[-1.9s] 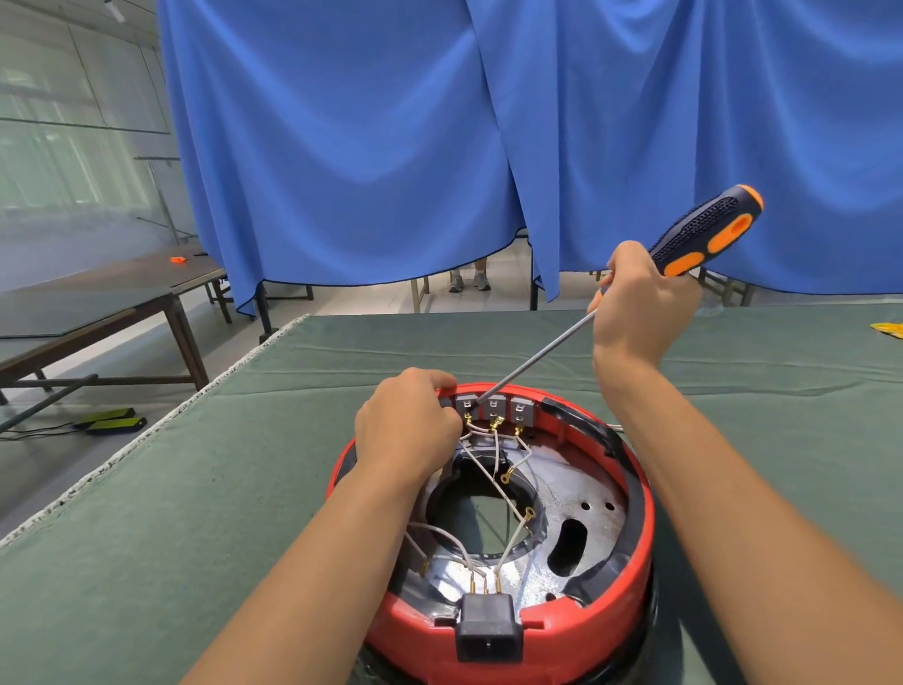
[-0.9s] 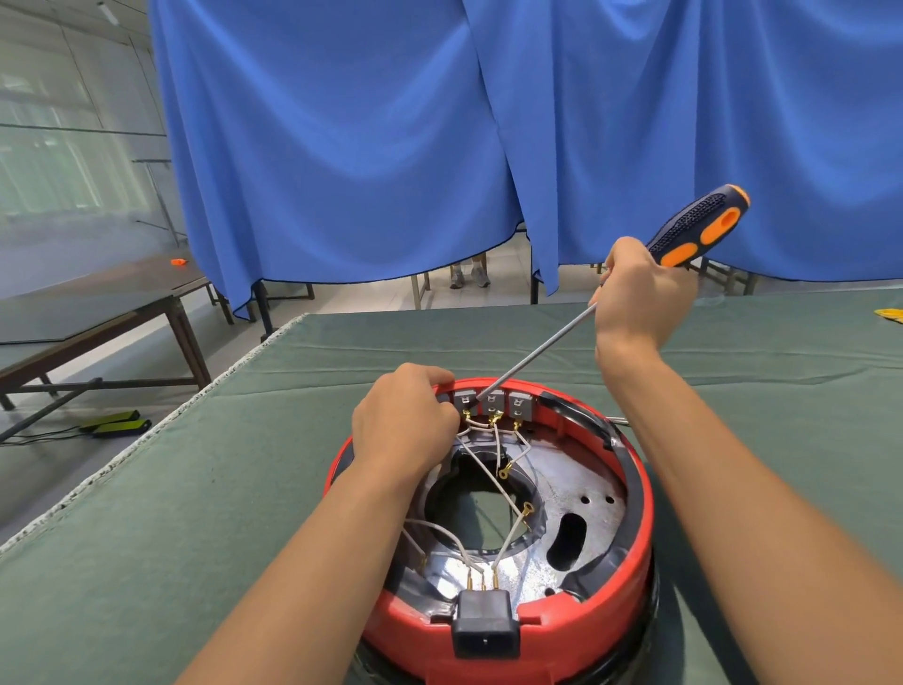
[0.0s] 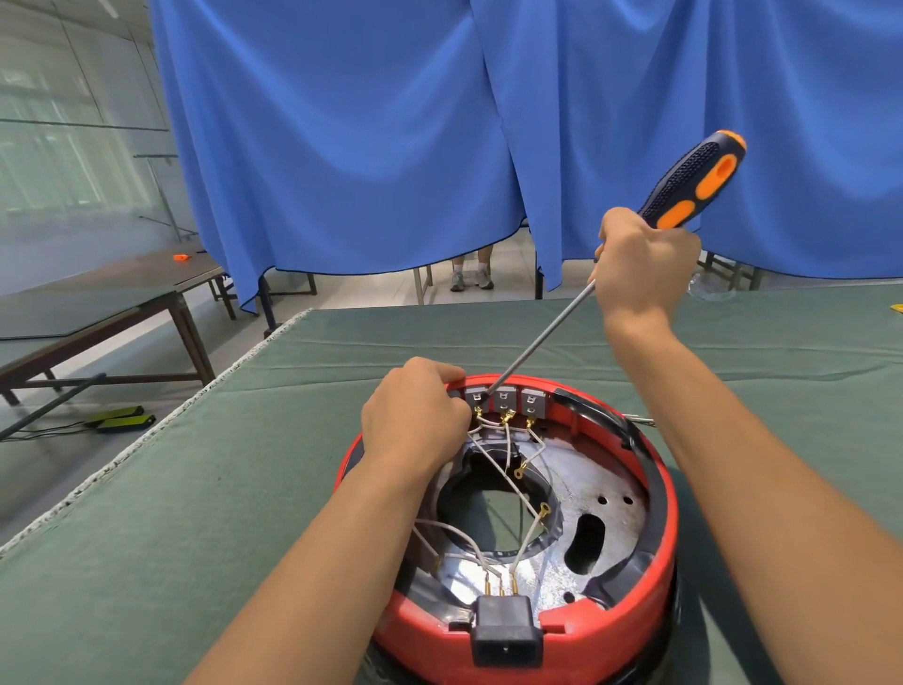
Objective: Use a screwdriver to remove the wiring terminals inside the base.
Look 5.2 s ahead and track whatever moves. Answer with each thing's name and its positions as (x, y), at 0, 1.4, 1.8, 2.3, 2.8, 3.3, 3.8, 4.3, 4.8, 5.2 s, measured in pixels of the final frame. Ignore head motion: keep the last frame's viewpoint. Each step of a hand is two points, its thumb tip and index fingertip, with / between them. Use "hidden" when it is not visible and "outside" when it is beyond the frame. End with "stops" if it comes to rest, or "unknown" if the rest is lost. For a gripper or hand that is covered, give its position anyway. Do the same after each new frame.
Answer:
screwdriver with black and orange handle: (655, 217) (659, 217) (639, 233) (685, 222) (643, 223) (611, 188) (665, 223) (648, 214) (755, 276) (640, 312)
left hand: (450, 392)/(460, 360) (450, 394)/(463, 361) (450, 397)/(460, 363) (453, 395)/(464, 361) (451, 393)/(463, 362) (451, 393)/(464, 359) (452, 393)/(464, 360) (452, 391)/(465, 360) (454, 392)/(453, 367) (478, 407)/(495, 425)
right hand: (605, 232)/(628, 245) (607, 230)/(617, 263) (591, 254)/(618, 270) (627, 223)/(639, 247) (582, 229)/(625, 250) (569, 207)/(586, 225) (611, 235)/(615, 257) (603, 229)/(633, 245) (697, 253)/(696, 286) (582, 295)/(592, 305)

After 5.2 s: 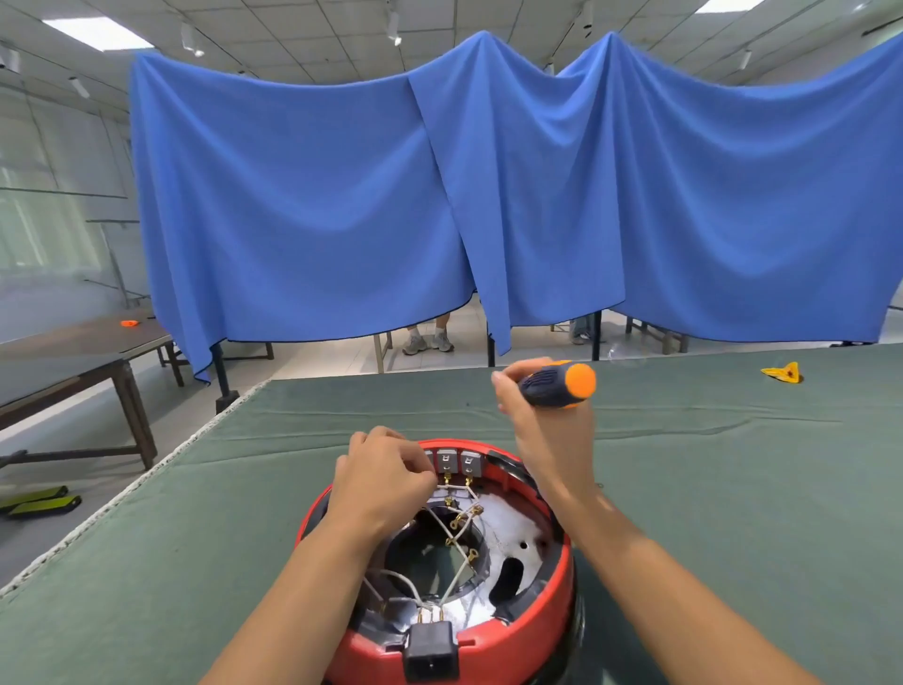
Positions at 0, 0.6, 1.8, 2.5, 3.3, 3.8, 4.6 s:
screwdriver with black and orange handle: (542, 387) (509, 415) (528, 408) (509, 420) (502, 425) (503, 425) (531, 404)
short white wire with brass terminals: (440, 501) (465, 509) (462, 482) (453, 503) (457, 502) (456, 492) (480, 396)
left hand: (423, 468)/(436, 483) (459, 490)/(468, 481) (433, 466)/(432, 472) (428, 486)/(435, 497) (438, 484)/(454, 491) (420, 455)/(442, 455) (420, 431)/(422, 395)
right hand: (500, 374)/(506, 382) (475, 423)/(474, 427) (493, 420)/(481, 412) (478, 430)/(468, 437) (474, 433)/(463, 435) (472, 432)/(462, 435) (505, 400)/(503, 398)

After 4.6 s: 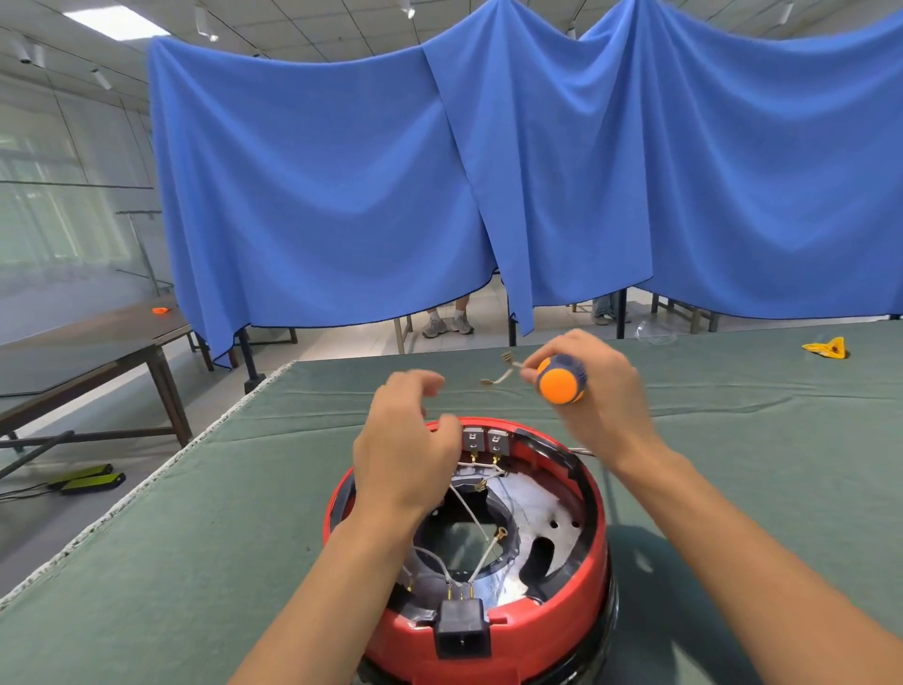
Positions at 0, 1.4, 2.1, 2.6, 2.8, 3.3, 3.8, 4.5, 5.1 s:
screwdriver with black and orange handle: (557, 380) (596, 344) (594, 350) (572, 311) (584, 303) (604, 300) (590, 322) (578, 342) (603, 341)
red and black round cooker base: (467, 551) (468, 535) (468, 527) (469, 523) (469, 520) (467, 529) (473, 541) stops
left hand: (444, 408)/(445, 371) (432, 460)/(446, 406) (421, 454)/(458, 415) (445, 447)/(452, 403) (450, 449)/(450, 395) (425, 462)/(458, 409) (438, 460)/(447, 412) (432, 447)/(452, 397) (434, 440)/(448, 398)
right hand: (530, 376)/(528, 373) (549, 331)/(542, 361) (548, 336)/(533, 361) (532, 309)/(536, 341) (547, 304)/(542, 334) (558, 299)/(556, 326) (539, 318)/(549, 340) (529, 333)/(540, 355) (552, 331)/(560, 349)

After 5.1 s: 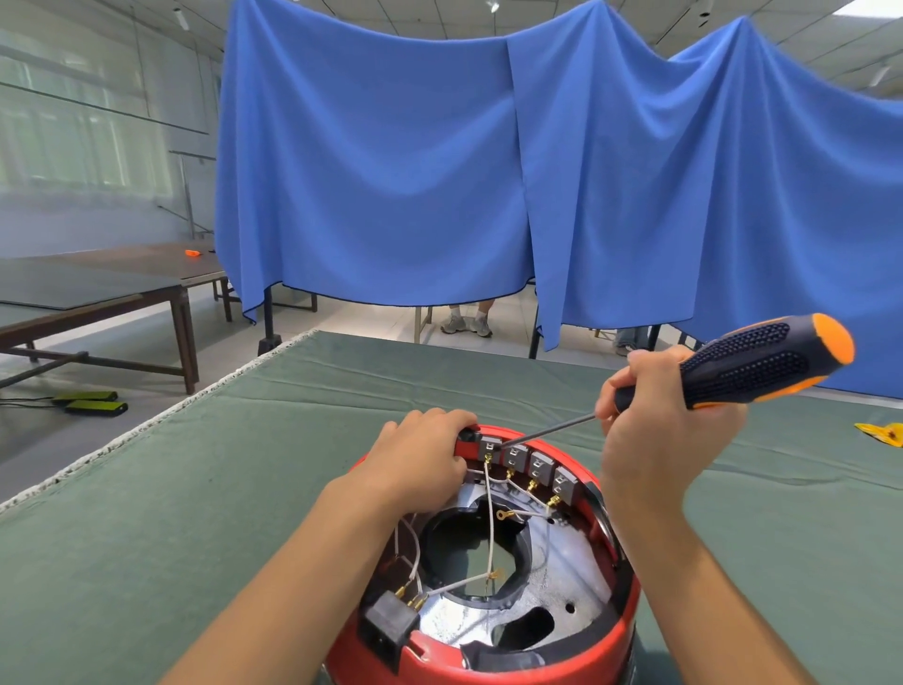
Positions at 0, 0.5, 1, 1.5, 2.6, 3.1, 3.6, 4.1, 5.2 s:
screwdriver with black and orange handle: (691, 381) (694, 389) (704, 362) (702, 345) (689, 349) (692, 333) (702, 354) (710, 362) (697, 353)
left hand: (458, 445)/(479, 403) (450, 449)/(483, 406) (453, 456)/(486, 408) (455, 461)/(488, 414) (456, 459)/(487, 413) (454, 460)/(489, 415) (451, 453)/(486, 411) (464, 471)/(491, 412) (454, 453)/(489, 409)
right hand: (630, 357)/(637, 379) (633, 366)/(630, 385) (646, 348)/(652, 379) (649, 340)/(656, 363) (630, 338)/(647, 368) (634, 335)/(645, 360) (644, 339)/(658, 369) (654, 346)/(659, 382) (641, 335)/(661, 375)

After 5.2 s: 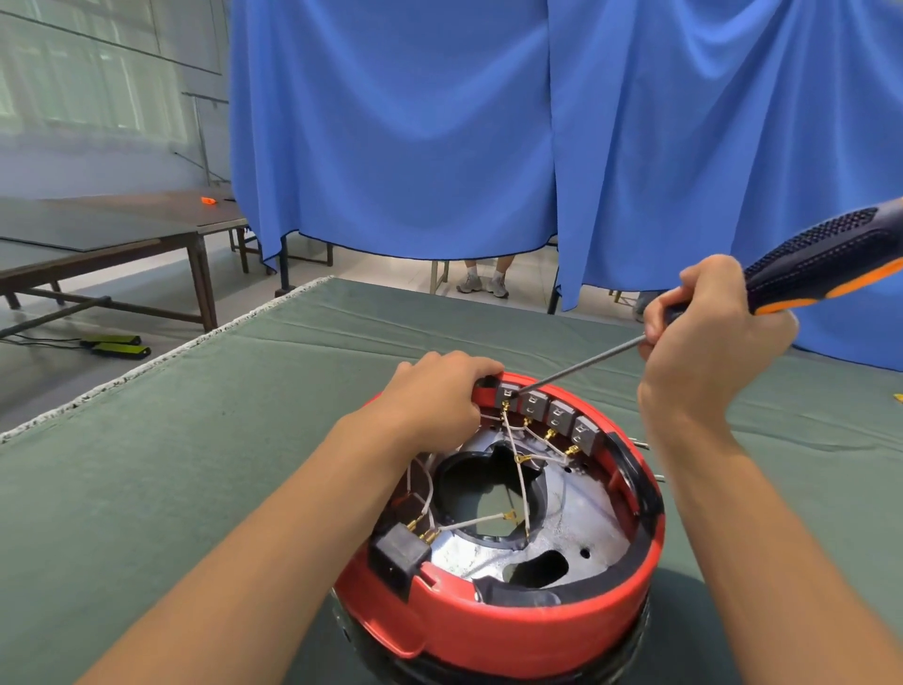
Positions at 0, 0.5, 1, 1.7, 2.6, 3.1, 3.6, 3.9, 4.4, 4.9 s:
screwdriver with black and orange handle: (753, 288) (734, 307) (708, 333) (702, 351) (716, 295) (724, 301) (732, 306) (745, 291) (736, 289) (784, 296)
left hand: (469, 397)/(507, 356) (469, 397)/(501, 356) (468, 398)/(496, 356) (466, 401)/(497, 360) (468, 398)/(499, 361) (467, 395)/(498, 356) (467, 395)/(498, 354) (468, 395)/(500, 354) (466, 396)/(500, 358) (499, 448)/(462, 458)
right hand: (686, 270)/(708, 313) (663, 288)/(688, 318) (632, 305)/(661, 343) (620, 326)/(628, 352) (644, 298)/(658, 326) unknown

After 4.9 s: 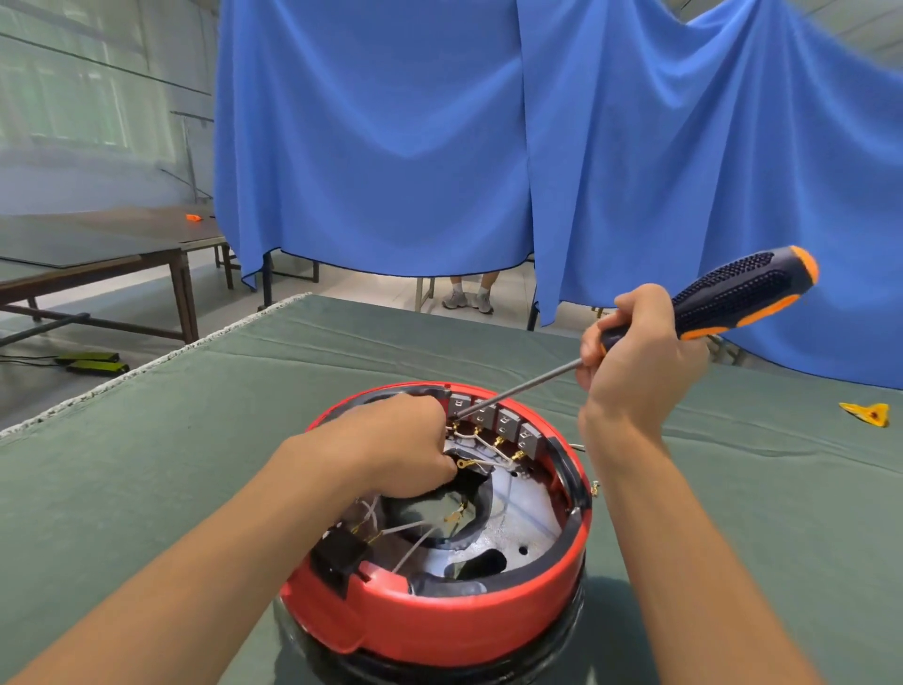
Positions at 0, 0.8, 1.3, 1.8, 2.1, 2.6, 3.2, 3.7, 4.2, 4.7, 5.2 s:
screwdriver with black and orange handle: (683, 314) (701, 351) (649, 298) (595, 339) (580, 342) (617, 348) (661, 380) (660, 365) (693, 322) (663, 345) (663, 358)
red and black round cooker base: (436, 525) (440, 514) (440, 514) (440, 514) (440, 514) (440, 514) (441, 515) (436, 509) (412, 510) (460, 524) (459, 526)
long white wire with brass terminal: (420, 540) (399, 472) (446, 360) (512, 330) (515, 331) (563, 352) (586, 479) (586, 479) (586, 479) hidden hidden
left hand: (450, 456)/(413, 465) (435, 413)/(417, 437) (441, 341)/(445, 358) (509, 322)/(521, 334) (518, 332)/(528, 344) (505, 349)/(520, 353) (482, 405)/(505, 366) (478, 439)/(509, 391) (423, 404)/(426, 387) (421, 416)/(446, 397) (434, 423)/(457, 395)
right hand: (617, 300)/(613, 336) (641, 325)/(630, 360) (561, 259)/(580, 272) (528, 344)/(537, 339) (525, 343)/(533, 332) (566, 354)/(572, 344) (619, 385)/(618, 380) (609, 353)/(611, 356) (631, 295)/(607, 329) (604, 322)/(591, 354) (606, 334)/(597, 366)

